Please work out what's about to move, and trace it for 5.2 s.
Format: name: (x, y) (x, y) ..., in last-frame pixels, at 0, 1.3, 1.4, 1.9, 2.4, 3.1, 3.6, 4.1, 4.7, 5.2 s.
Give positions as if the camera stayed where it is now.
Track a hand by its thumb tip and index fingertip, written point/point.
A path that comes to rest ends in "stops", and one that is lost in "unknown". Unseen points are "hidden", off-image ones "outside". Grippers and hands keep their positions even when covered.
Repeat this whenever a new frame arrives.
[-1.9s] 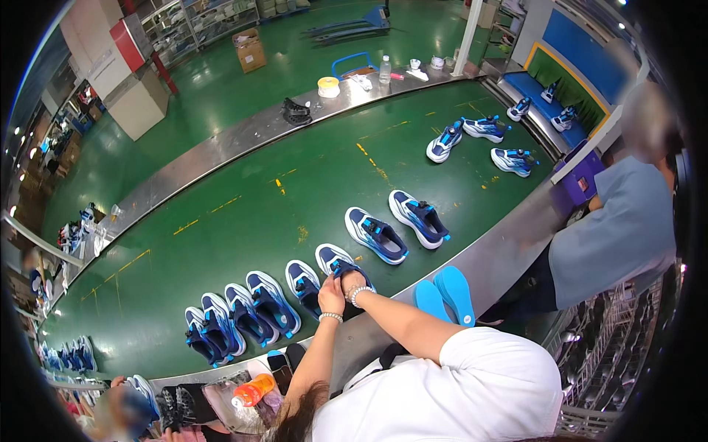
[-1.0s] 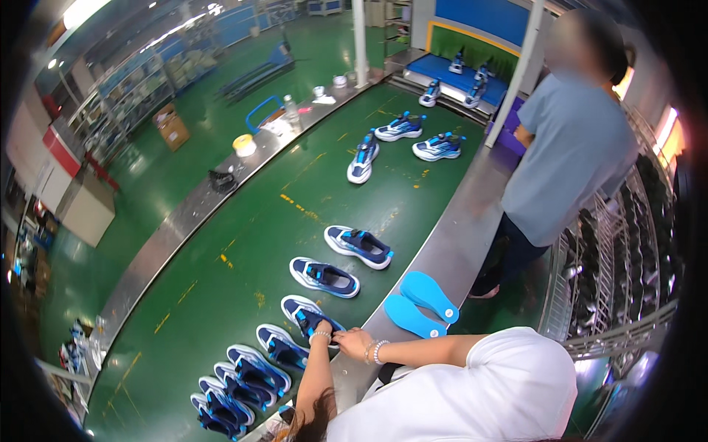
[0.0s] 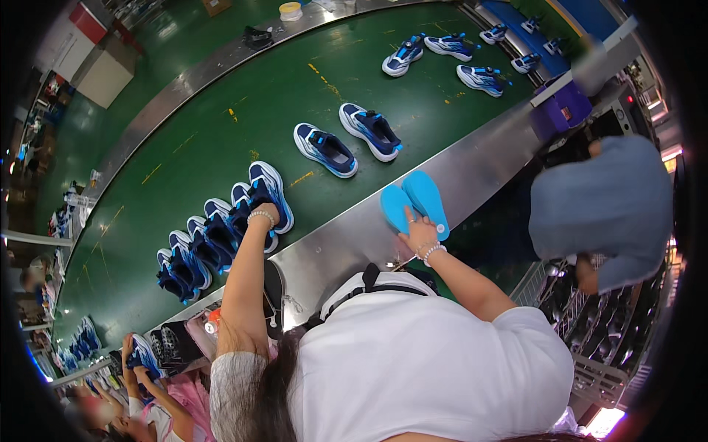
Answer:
navy and white sneaker: (325, 150) (319, 170) (322, 169) (325, 171) (320, 176) (319, 175) (321, 164) stops
navy and white sneaker: (370, 131) (370, 131) (370, 131) (370, 131) (370, 131) (370, 131) (361, 129) (359, 150) (351, 148) (352, 153)
bright blue insole: (399, 213) hidden hidden (335, 192) hidden hidden hidden hidden hidden hidden
bright blue insole: (427, 203) (427, 203) (427, 203) (427, 203) (427, 203) (426, 188) (432, 183) (406, 173) hidden hidden
left hand: (274, 215)/(272, 215) (316, 176)/(317, 173) (321, 177)/(317, 174) (333, 190)/(329, 183) (329, 189)/(323, 190) (331, 192)/(326, 191) (378, 156)/(371, 144) (363, 151)/(342, 139) (353, 143)/(347, 153) (351, 154)/(342, 154)
right hand: (402, 237)/(408, 209) (324, 180)/(327, 182) (321, 173)/(322, 171) (348, 198)/(346, 187) (344, 215)/(341, 202) (435, 205)/(444, 182) (443, 198)/(453, 173) (418, 168)/(415, 171) (363, 159)/(364, 163) (341, 165)/(339, 162)

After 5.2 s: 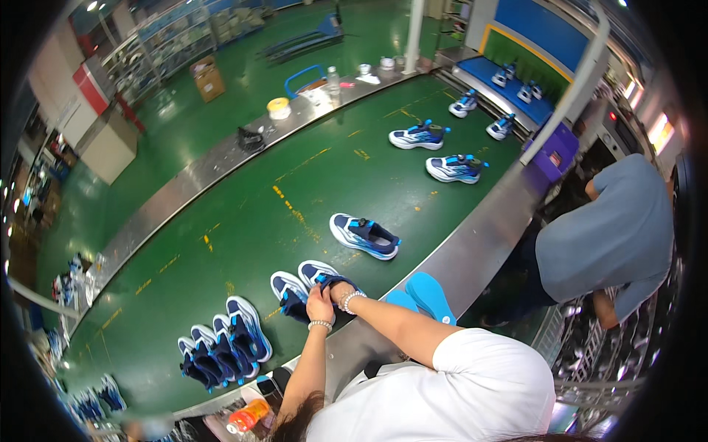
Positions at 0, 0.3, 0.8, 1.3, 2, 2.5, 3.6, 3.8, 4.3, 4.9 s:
navy and white sneaker: (364, 235) (364, 235) (364, 235) (364, 235) (367, 235) (375, 260) (355, 270) stops
bright blue insole: (402, 302) (402, 302) (402, 302) (407, 306) (416, 296) (425, 295) (416, 280) (387, 277) (364, 273) (358, 281)
left hand: (327, 287)/(320, 285) (328, 290)/(321, 285) (340, 293)/(335, 290) (334, 305)/(333, 307) (387, 258)/(380, 240) (372, 273)/(364, 266) (343, 256)/(338, 268) (347, 258)/(341, 270) (349, 263)/(342, 272) (351, 266)/(344, 277)
right hand: (323, 289)/(323, 284) (349, 300)/(346, 285) (349, 316)/(349, 306) (410, 321)/(418, 294) (429, 322)/(431, 293) (435, 322)/(436, 295) (431, 305)/(431, 290) (407, 293)/(404, 285) (386, 287)/(386, 286) (347, 275)/(349, 277)

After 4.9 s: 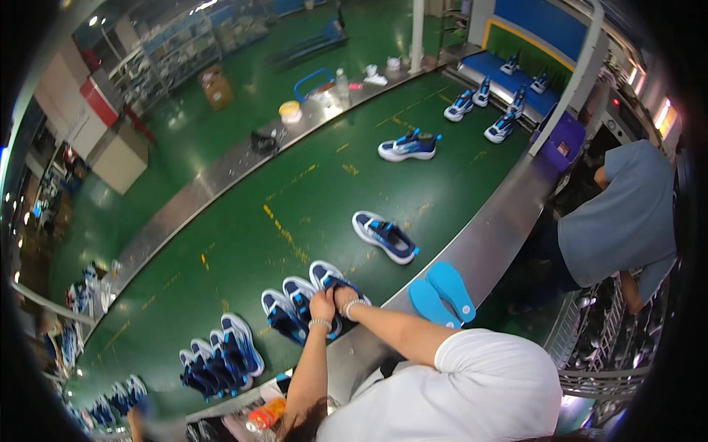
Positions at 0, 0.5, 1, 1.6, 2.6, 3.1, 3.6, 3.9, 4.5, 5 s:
navy and white sneaker: (385, 236) (385, 236) (376, 241) (371, 254) (371, 254) (372, 253) (369, 251) (369, 251) (367, 251) (366, 262)
bright blue insole: (451, 291) (451, 291) (451, 291) (453, 273) (405, 272) (383, 262) hidden hidden hidden hidden
bright blue insole: (433, 304) (433, 304) (433, 304) (433, 304) (433, 304) (433, 304) (433, 304) (433, 304) (433, 304) (456, 269)
left hand: (332, 288)/(327, 298) (338, 302)/(332, 296) (335, 294)/(328, 288) (339, 294)/(330, 286) (364, 271)/(354, 258) (361, 245)/(361, 253) (365, 251)/(365, 259) (365, 252)/(364, 257) (388, 260)/(383, 262) (396, 281)/(389, 282)
right hand: (331, 295)/(334, 296) (356, 296)/(353, 291) (385, 271)/(383, 264) (457, 278)/(467, 255) (404, 274)/(406, 272) (380, 265)/(387, 265) (368, 258)/(373, 262) (366, 258)/(369, 259) (398, 279)/(398, 268) (428, 282)/(426, 278)

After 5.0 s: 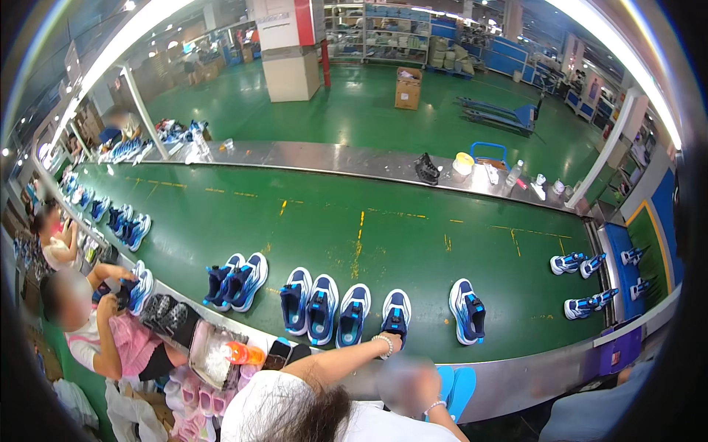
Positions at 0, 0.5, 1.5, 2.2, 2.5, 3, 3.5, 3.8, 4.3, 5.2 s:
navy and white sneaker: (395, 318) (389, 317) (375, 312) stops
navy and white sneaker: (467, 311) (467, 311) (467, 311) (439, 322) (427, 323) stops
bright blue insole: (442, 387) (445, 390) (496, 335) (448, 342) hidden hidden hidden hidden hidden hidden
left hand: (398, 352)/(394, 348) (382, 343)/(381, 343) (371, 308)/(371, 314) (439, 327)/(438, 311) (430, 325)/(428, 316) (430, 323)/(421, 318) (433, 322)/(423, 317) (430, 322)/(421, 318) (433, 323)/(422, 319) (424, 324)/(417, 315)
right hand: (417, 375)/(419, 372) (440, 393)/(454, 381) (492, 340)/(492, 337) (437, 341)/(440, 341) (427, 343)/(430, 342) (422, 332)/(424, 329) (422, 336)/(424, 330) (416, 329)/(417, 327) stops

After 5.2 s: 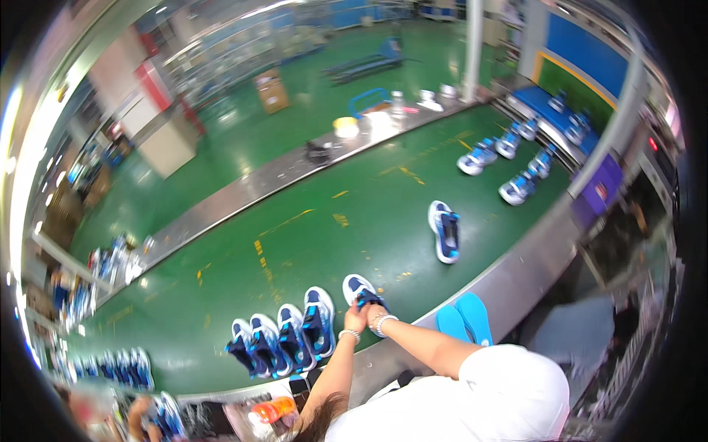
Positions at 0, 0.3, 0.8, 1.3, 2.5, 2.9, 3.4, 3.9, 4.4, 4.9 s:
navy and white sneaker: (366, 302) (363, 302) (356, 310) (362, 304) (351, 304) (334, 309) stops
navy and white sneaker: (445, 231) (445, 231) (445, 231) (442, 234) (397, 277) (396, 279) (386, 291) (385, 291) (376, 296) (372, 298)
bright blue insole: (475, 318) (475, 318) (475, 318) (475, 318) (475, 306) (473, 305) (472, 291) (389, 291) hidden hidden
left hand: (368, 304)/(360, 299) (374, 324)/(371, 313) (363, 313)/(359, 311) (376, 320)/(369, 317) (358, 308)/(349, 298) (406, 306)/(402, 296) (383, 300)/(363, 290) (372, 285)/(367, 289) (365, 295)/(362, 297) (368, 299)/(368, 295)
right hand: (362, 310)/(365, 305) (381, 332)/(380, 323) (396, 317)/(395, 305) (432, 274)/(437, 270) (480, 324)/(491, 307) (471, 322)/(486, 302) (468, 308)/(474, 297) (391, 299)/(398, 301) (371, 302)/(373, 305) (365, 299)/(365, 302)

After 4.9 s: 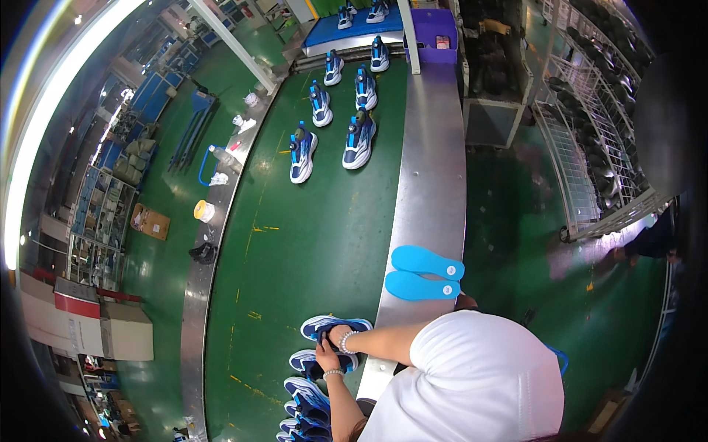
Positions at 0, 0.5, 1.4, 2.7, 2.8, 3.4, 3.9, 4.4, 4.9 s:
navy and white sneaker: (334, 330) (333, 332) (332, 341) (323, 351) stops
left hand: (325, 341)/(325, 336) (335, 348)/(326, 345) (357, 342)/(359, 343) (342, 383)/(309, 353) (353, 426)/(319, 399) outside (391, 426)/(368, 409) (413, 417)/(401, 419) (423, 410)/(410, 407)
right hand: (329, 337)/(333, 337) (361, 347)/(355, 340) (371, 340)/(369, 340) (304, 358)/(275, 321) (314, 418)/(272, 390) outside (332, 398)/(324, 411) (357, 385)/(355, 393) (423, 368)/(426, 364)

